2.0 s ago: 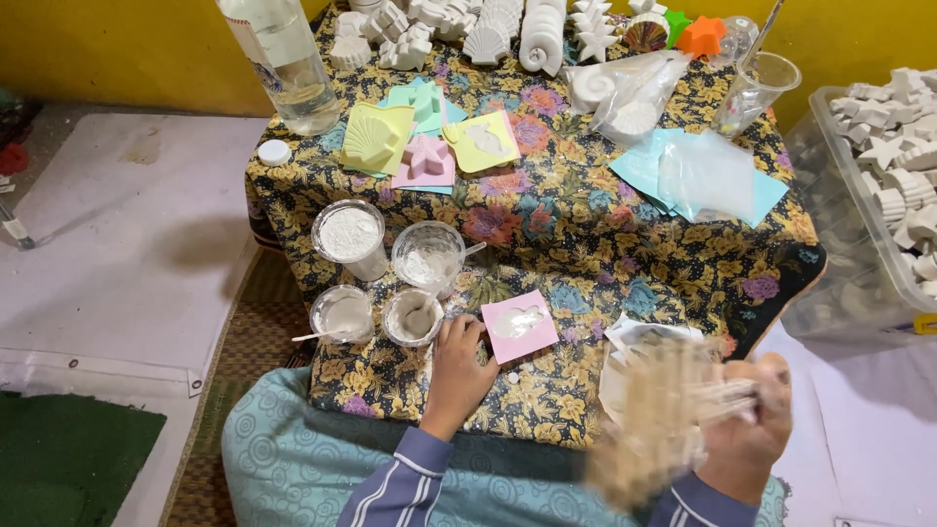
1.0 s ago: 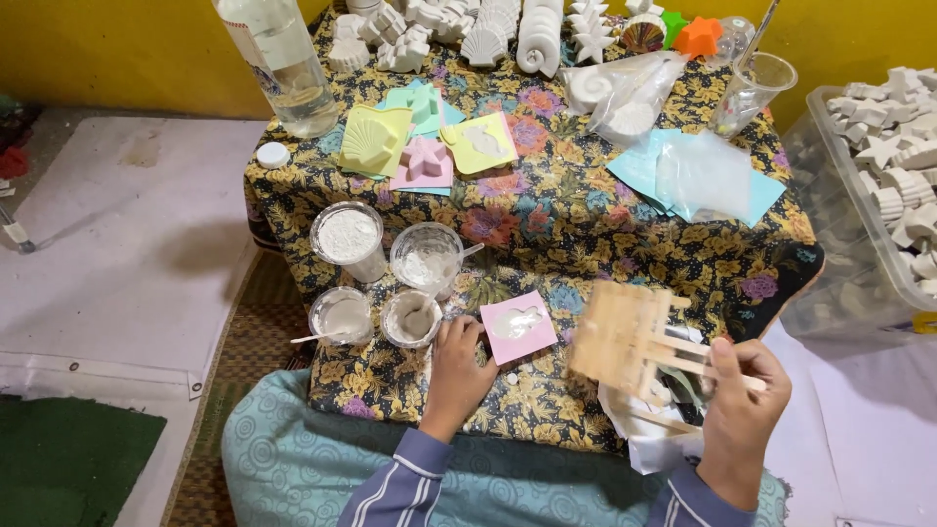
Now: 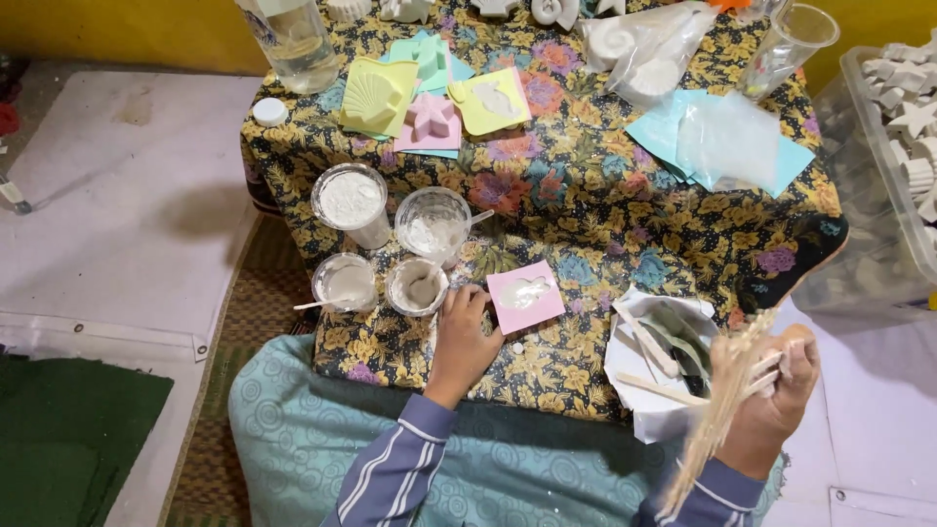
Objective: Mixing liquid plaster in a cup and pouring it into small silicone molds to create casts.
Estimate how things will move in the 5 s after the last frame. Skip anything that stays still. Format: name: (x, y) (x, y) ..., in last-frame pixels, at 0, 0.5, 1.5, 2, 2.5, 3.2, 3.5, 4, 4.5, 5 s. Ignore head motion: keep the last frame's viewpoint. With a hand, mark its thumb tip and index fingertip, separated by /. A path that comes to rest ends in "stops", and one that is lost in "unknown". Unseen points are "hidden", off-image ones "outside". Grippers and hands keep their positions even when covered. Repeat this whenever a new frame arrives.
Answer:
wooden popsicle-stick hand fan: (720, 410) (640, 363) (633, 312) (676, 373) (786, 415) (649, 304) (649, 312) (631, 315) (644, 348) (662, 415)
right hand: (781, 340)/(772, 364) (759, 330)/(752, 353) (757, 319)/(753, 357) (779, 332)/(769, 353) (793, 349)/(767, 344) (742, 317)/(741, 357) (750, 321)/(746, 357) (751, 325)/(749, 358) (764, 328)/(753, 354) (747, 346)/(745, 374)

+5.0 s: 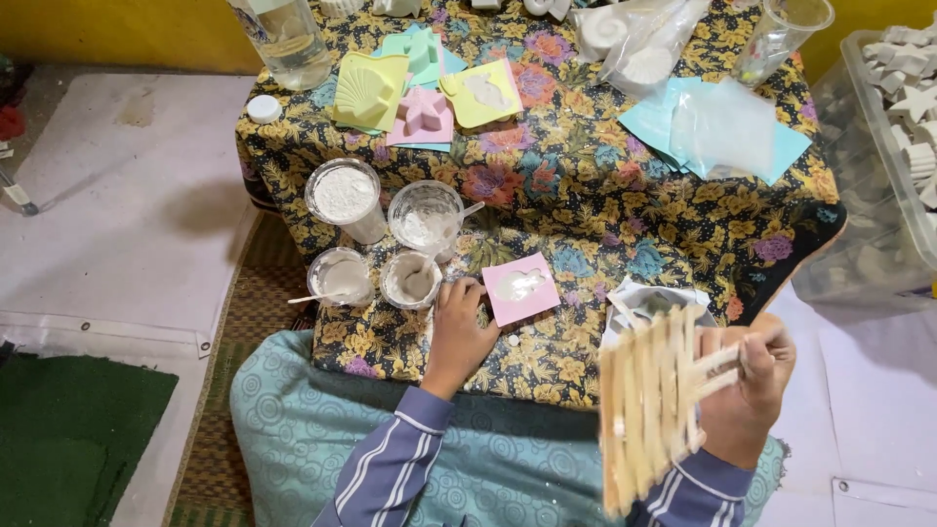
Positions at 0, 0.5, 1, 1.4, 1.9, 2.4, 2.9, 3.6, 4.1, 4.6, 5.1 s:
wooden popsicle-stick hand fan: (653, 403) (626, 350) (634, 295) (682, 385) (631, 312) (646, 293) (628, 326) (651, 353) (635, 295) (644, 366) (646, 397)
right hand: (737, 332)/(735, 360) (743, 321)/(747, 350) (726, 313)/(733, 348) (749, 329)/(750, 352) (760, 322)/(760, 357) (748, 309)/(751, 355) (745, 323)/(746, 354) (772, 334)/(760, 356) (733, 313)/(735, 353) (748, 327)/(743, 353) (744, 338)/(742, 356)

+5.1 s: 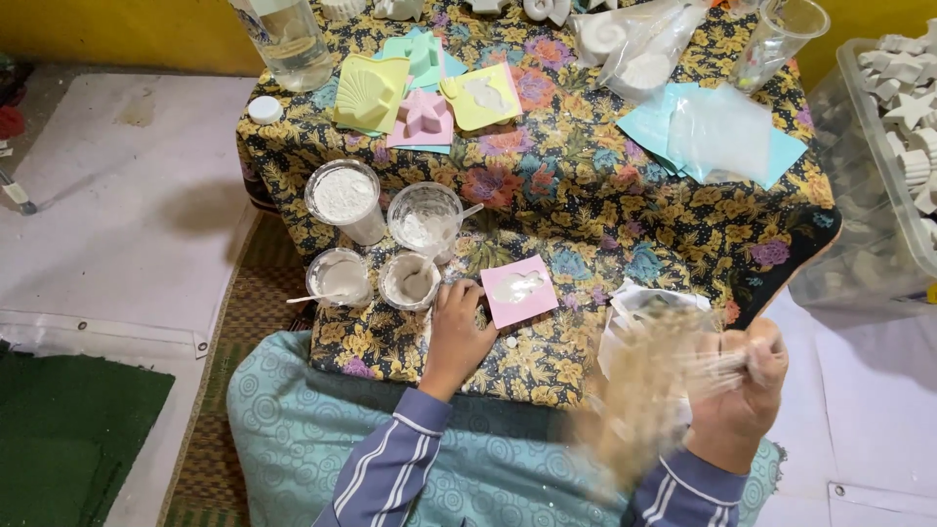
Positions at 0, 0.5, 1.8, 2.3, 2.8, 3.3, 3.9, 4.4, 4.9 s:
wooden popsicle-stick hand fan: (644, 398) (634, 294) (604, 330) (652, 382) (627, 299) (618, 298) (633, 296) (610, 310) (668, 382)
right hand: (742, 339)/(740, 358) (723, 322)/(724, 352) (727, 321)/(734, 354) (746, 334)/(739, 353) (736, 327)/(736, 354) (728, 328)/(729, 358) (738, 325)/(735, 357) (737, 323)/(736, 356) (753, 326)/(745, 354)

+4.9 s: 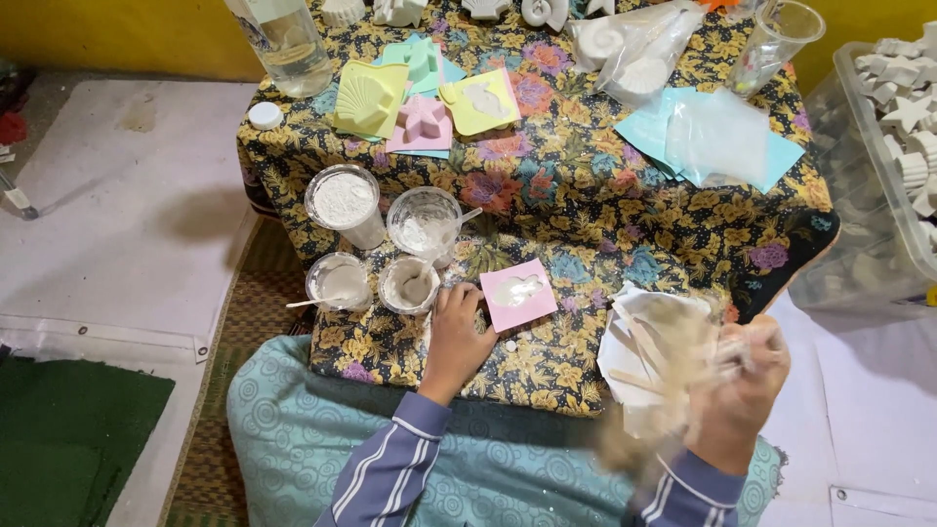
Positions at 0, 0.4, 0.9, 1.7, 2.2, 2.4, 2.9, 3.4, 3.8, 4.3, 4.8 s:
wooden popsicle-stick hand fan: (666, 384) (637, 299) (609, 315) (625, 356) (656, 240) (669, 249) (649, 309) (672, 278) (652, 289) (637, 334) (763, 401)
right hand: (750, 327)/(742, 355) (739, 316)/(732, 349) (742, 320)/(735, 357) (749, 324)/(742, 347) (740, 321)/(741, 330) (747, 316)/(755, 321) (758, 303)/(742, 272) (789, 314)/(762, 293) (771, 312)/(765, 312) (753, 314)/(755, 326) (756, 326)/(755, 345)

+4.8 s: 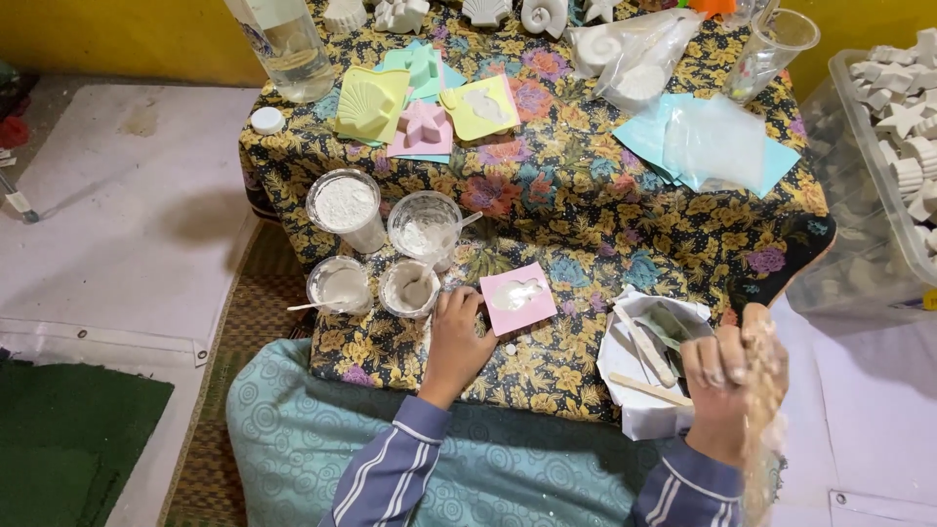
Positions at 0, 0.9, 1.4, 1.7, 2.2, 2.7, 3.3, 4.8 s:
wooden popsicle-stick hand fan: (761, 403) (624, 358) (727, 408) (642, 378) (692, 417) (670, 403) (754, 416) (622, 308)
right hand: (754, 328)/(753, 347) (741, 326)/(735, 345) (747, 338)/(737, 355) (756, 334)/(751, 351) (743, 332)/(736, 353) (746, 335)/(743, 344) (771, 334)/(762, 354) (728, 318)/(720, 346)

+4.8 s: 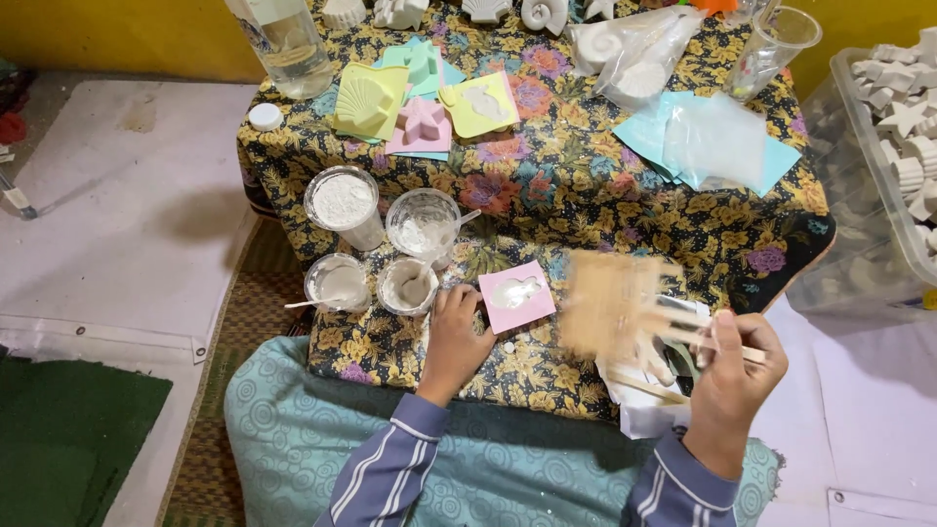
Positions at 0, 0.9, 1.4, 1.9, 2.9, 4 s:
wooden popsicle-stick hand fan: (621, 307) (616, 302) (663, 380) (649, 377) (642, 401) (619, 371)
right hand: (727, 317)/(719, 345) (717, 315)/(704, 340) (740, 326)/(724, 350) (740, 334)/(730, 352) (737, 340)/(737, 357) (728, 342)/(724, 363)

